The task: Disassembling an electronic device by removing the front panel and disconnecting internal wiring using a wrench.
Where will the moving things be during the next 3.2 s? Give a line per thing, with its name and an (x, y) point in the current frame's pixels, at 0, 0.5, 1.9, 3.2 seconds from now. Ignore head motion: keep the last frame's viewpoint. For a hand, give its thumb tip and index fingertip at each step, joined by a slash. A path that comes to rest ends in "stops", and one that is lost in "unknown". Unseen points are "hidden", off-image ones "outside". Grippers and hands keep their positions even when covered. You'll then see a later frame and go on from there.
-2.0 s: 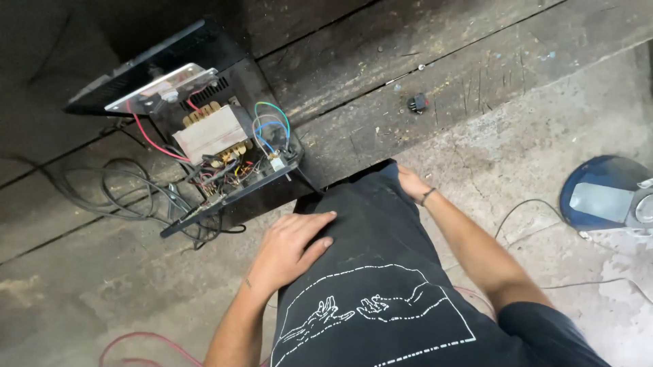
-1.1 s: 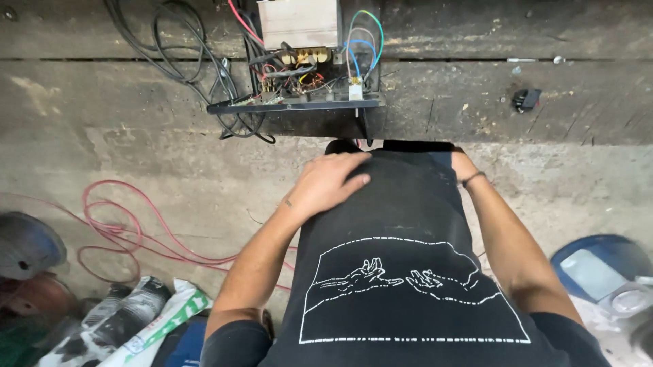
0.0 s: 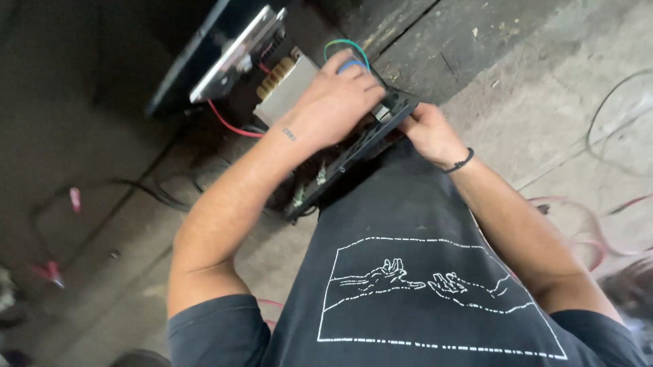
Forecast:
small metal ring nut: hidden hidden (427, 112) (475, 80)
left hand: (367, 101)/(372, 100) (372, 112)/(386, 102) (378, 122)/(385, 106) (378, 111)/(382, 108)
right hand: (394, 117)/(393, 124) (399, 116)/(388, 124) (422, 115)/(423, 97) (387, 128)/(401, 136)

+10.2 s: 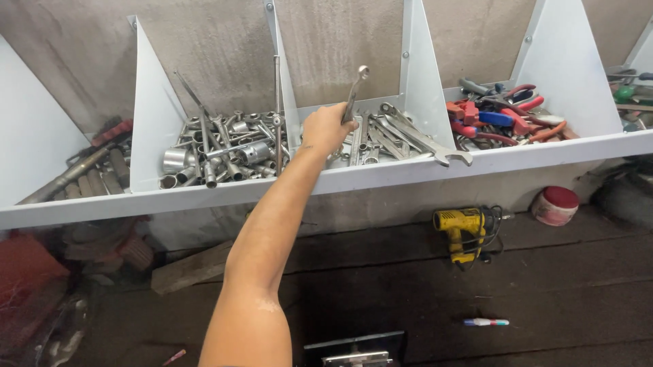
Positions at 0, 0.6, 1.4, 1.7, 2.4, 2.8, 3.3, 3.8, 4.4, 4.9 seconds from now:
silver offset ring wrench: (350, 104) (360, 98) outside outside outside outside outside outside outside outside
left hand: (354, 124)/(348, 117) (368, 107)/(369, 115) outside outside outside outside outside outside outside outside
right hand: (452, 362)/(457, 360) outside outside outside outside outside outside outside outside outside

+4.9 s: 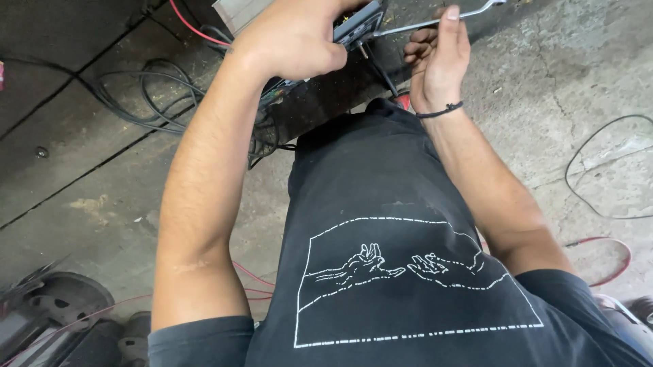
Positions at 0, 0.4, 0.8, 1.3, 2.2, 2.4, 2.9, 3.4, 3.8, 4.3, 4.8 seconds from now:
silver offset ring wrench: (441, 20) (432, 14) (418, 16) (420, 50) (436, 19) (435, 19) (437, 25) (432, 35) (426, 22) (411, 25) (396, 28)
left hand: (329, 52)/(371, 6) (326, 54)/(357, 20) (329, 57)/(315, 52) (334, 58)/(312, 60) (338, 56)/(316, 59) (337, 56)/(317, 58) (338, 54)/(317, 60) (343, 56)/(324, 56) (342, 52)/(321, 62) (345, 51)/(329, 55) (344, 54)/(327, 65)
right hand: (455, 14)/(437, 19) (455, 5)/(440, 2) (428, 4)/outside (389, 50)/(393, 44) (456, 9)/(442, 20) (452, 10)/(438, 21) (462, 17)/(449, 22) (428, 32)/(435, 26) (465, 13)/outside (453, 3)/(444, 5) (448, 8)/(431, 20)

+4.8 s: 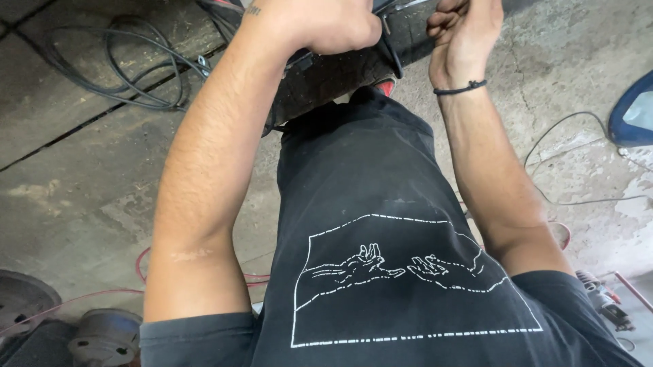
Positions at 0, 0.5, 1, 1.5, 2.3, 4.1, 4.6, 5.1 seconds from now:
silver offset ring wrench: (416, 3) (411, 2) (411, 1) outside (487, 35) (420, 14) (435, 13) (452, 9)
left hand: (365, 26)/(344, 38) (371, 24)/(351, 40) (371, 22)/(353, 37) (372, 24)/(354, 34) (370, 28)/(353, 28) (385, 26)/(369, 15) (358, 4)/outside (365, 32)/(376, 7)
right hand: outside outside outside outside (476, 33)/(451, 53) outside/(455, 13) (419, 12)/(445, 19) (430, 1)/(442, 24)

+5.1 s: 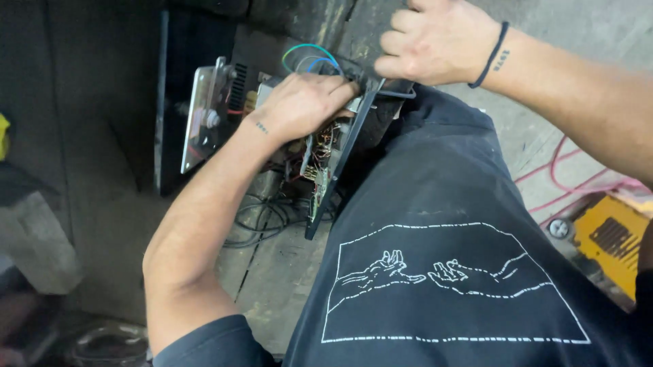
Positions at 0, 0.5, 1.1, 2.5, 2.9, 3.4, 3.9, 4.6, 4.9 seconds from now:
silver offset ring wrench: (406, 46) (408, 50) (428, 107) (409, 55) (401, 49) (395, 49) (424, 89) hidden hidden
left hand: (355, 114)/(351, 89) (354, 115)/(352, 91) (354, 113)/(341, 95) (348, 105)/(340, 92) (358, 104)/(339, 93) (337, 105)/(342, 93) (347, 109)/(342, 93) (355, 98)/(358, 79) (352, 106)/(355, 85)
right hand: (385, 56)/(407, 62) (387, 56)/(402, 69) (395, 113)/(402, 113) (389, 82)/(386, 77) (394, 67)/(382, 72) (391, 61)/(380, 71) (388, 110)/(396, 103) unknown

